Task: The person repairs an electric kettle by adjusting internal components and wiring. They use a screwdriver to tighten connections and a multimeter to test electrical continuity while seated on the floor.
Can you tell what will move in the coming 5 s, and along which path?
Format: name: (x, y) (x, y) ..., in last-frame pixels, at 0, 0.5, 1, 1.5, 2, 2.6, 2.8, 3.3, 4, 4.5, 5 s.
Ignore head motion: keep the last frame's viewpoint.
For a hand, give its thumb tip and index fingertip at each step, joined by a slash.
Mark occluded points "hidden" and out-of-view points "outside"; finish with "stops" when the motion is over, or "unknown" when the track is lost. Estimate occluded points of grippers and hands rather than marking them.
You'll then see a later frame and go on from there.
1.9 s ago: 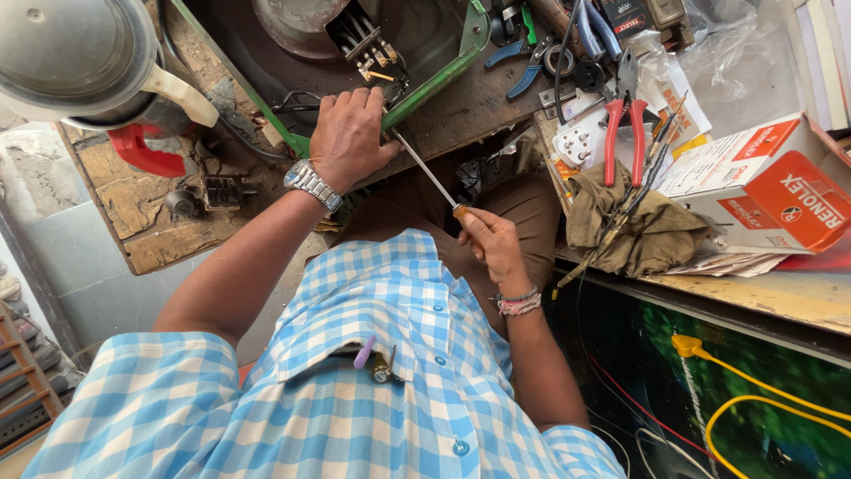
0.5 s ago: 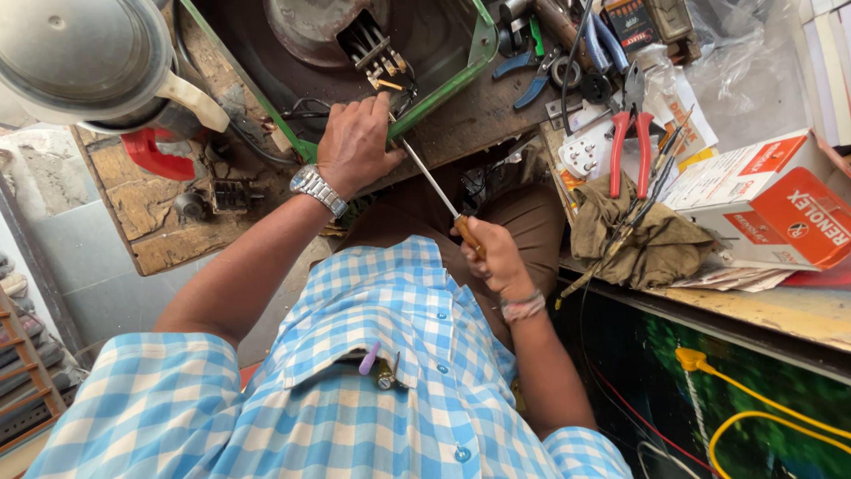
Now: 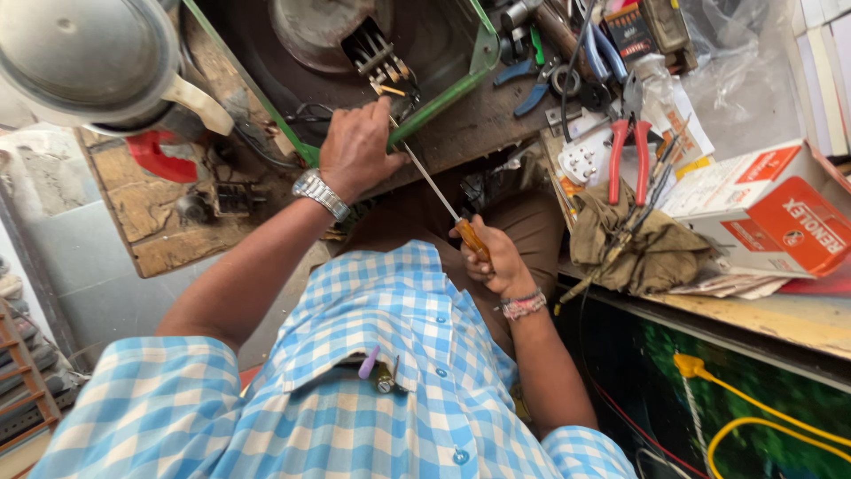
left hand: (406, 162)/(388, 106) (407, 163)/(389, 103) (404, 145)/(393, 107) stops
right hand: (482, 219)/(459, 233) (468, 234)/(471, 226) (464, 221)/(473, 213) (468, 215)/(483, 205) (475, 210)/(463, 220) (465, 218)/(475, 216) (471, 208)/(465, 220) (474, 207)/(457, 226) (468, 219)/(485, 205) (470, 220)/(485, 205) (475, 212)/(469, 216)

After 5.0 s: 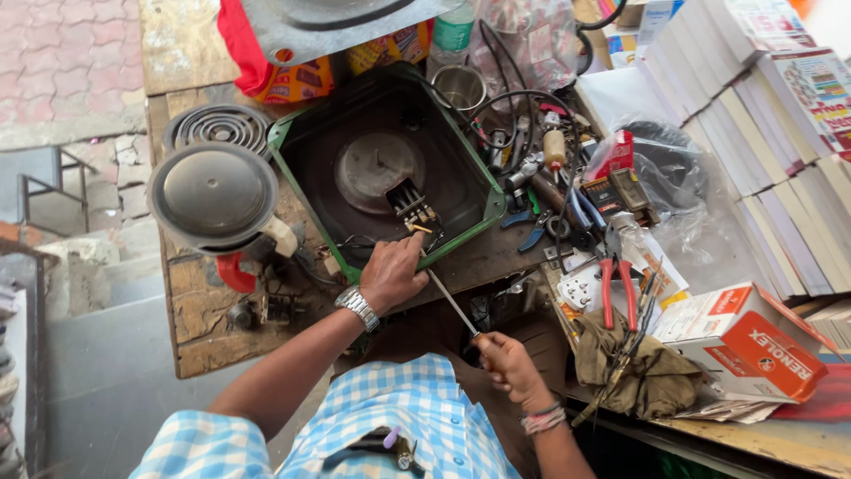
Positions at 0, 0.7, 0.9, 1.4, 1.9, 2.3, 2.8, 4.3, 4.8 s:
long screwdriver with amber handle: (465, 319) (463, 317) (461, 322) (448, 339) stops
left hand: (423, 275)/(420, 238) (420, 275)/(416, 242) (408, 287)/(413, 227) stops
right hand: (484, 335)/(477, 338) (483, 332)/(473, 350) (484, 348)/(472, 353) (461, 367)/(467, 358) (454, 377)/(470, 351) stops

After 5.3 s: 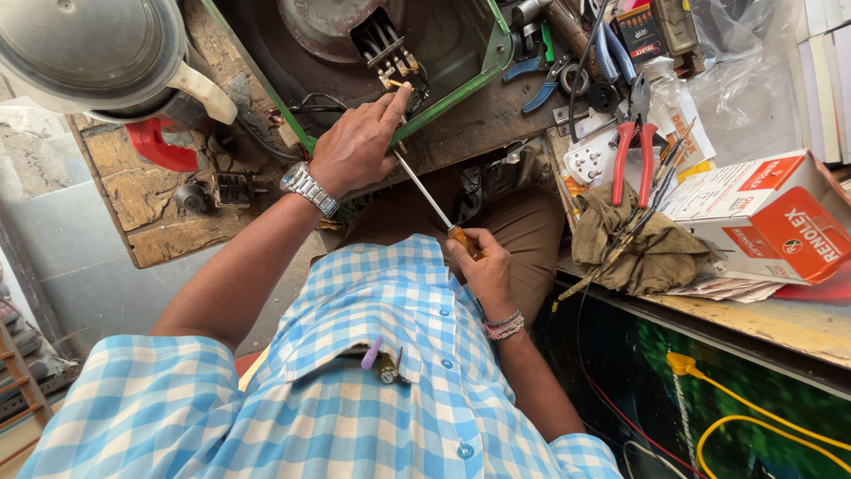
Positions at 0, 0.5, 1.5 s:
right hand: (451, 241)/(458, 234) (462, 220)/(451, 230) (448, 231)/(465, 223)

